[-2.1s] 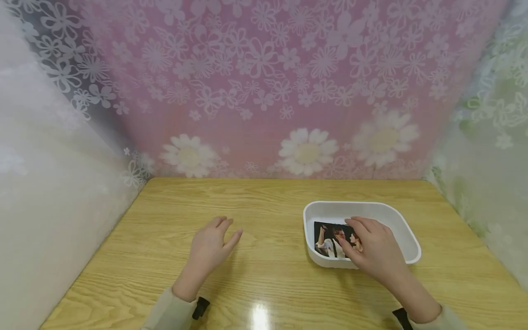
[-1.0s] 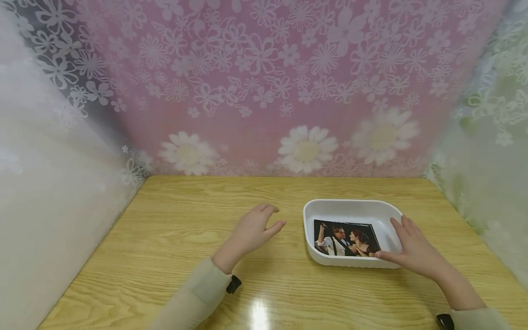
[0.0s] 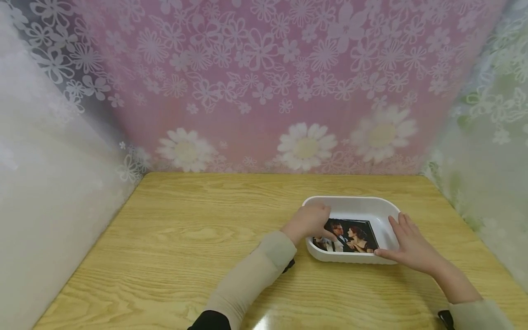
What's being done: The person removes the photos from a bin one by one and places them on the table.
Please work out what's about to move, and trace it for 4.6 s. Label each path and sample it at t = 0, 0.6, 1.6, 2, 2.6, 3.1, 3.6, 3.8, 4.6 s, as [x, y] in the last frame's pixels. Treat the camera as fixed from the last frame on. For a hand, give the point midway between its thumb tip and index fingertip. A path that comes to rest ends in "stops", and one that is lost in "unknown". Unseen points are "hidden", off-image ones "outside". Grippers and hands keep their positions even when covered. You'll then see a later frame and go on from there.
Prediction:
photo of a dancing couple: [344, 236] [343, 235] [344, 235] [347, 234] [347, 228] [338, 199] [291, 180] [276, 186] [274, 205]
left hand: [338, 226] [333, 236] [331, 238] [334, 230] [335, 214] [322, 195] [284, 189] [270, 193] [265, 213]

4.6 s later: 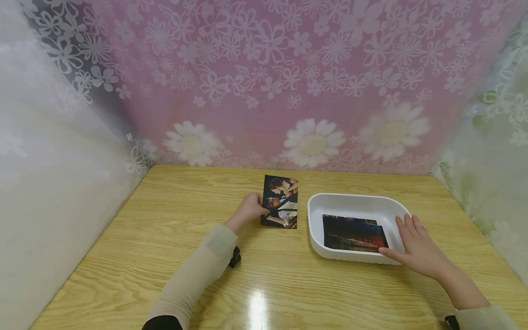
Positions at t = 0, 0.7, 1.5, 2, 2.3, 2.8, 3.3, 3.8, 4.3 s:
photo of a dancing couple: [280, 202] [275, 211] stops
left hand: [271, 210] [268, 219] [268, 218] [293, 206] [327, 207] [355, 220] [350, 231] [346, 233] [346, 233]

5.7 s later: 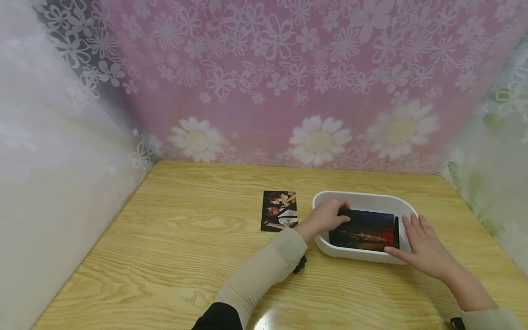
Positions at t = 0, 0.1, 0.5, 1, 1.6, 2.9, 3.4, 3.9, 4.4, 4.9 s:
photo of a ship at night: [363, 230] [363, 229] [362, 229] [352, 215] [325, 196] [242, 195] [239, 202] [236, 208] stops
left hand: [355, 215] [355, 214] [356, 211] [347, 198] [310, 189] [234, 199] [231, 208] [230, 213] [257, 204] [316, 201]

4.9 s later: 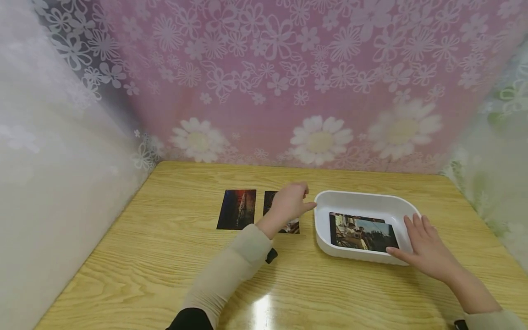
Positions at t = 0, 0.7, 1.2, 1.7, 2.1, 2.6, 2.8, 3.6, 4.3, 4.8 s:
photo of an outdoor scene with blue sky: [365, 233] [365, 233] [365, 234] [365, 234] [366, 235] [367, 231] [368, 231] [368, 228] [363, 212] [346, 200]
left hand: [317, 201] [361, 220] [357, 235] [352, 239] [354, 237] [358, 221] [358, 220] [359, 216] [355, 201] [334, 194]

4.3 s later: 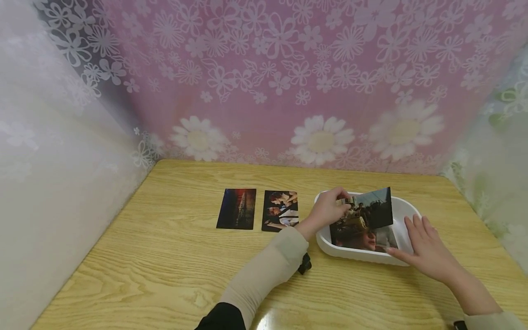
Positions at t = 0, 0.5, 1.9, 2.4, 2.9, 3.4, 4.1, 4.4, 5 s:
photo of an outdoor scene with blue sky: [364, 213] [348, 201] [191, 198] [194, 204] stops
left hand: [356, 201] [335, 195] [185, 203] [185, 209] [188, 210] [188, 211] [212, 203] [246, 204] [312, 211]

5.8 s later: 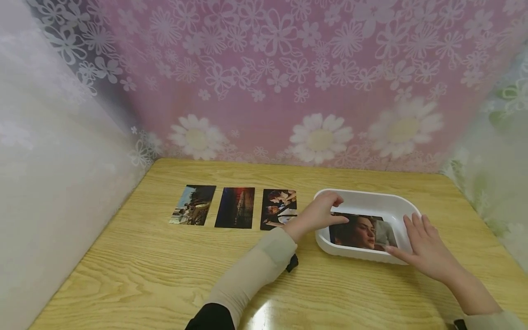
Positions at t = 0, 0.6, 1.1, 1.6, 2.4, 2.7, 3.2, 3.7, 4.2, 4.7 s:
photo of a woman's face: [365, 232] [365, 232] [364, 233] [365, 233] [366, 229] [366, 228] [369, 203] [334, 186] [289, 213] [279, 238]
left hand: [351, 211] [358, 226] [351, 233] [351, 234] [356, 213] [356, 211] [349, 200] [313, 200] [273, 227] [265, 248]

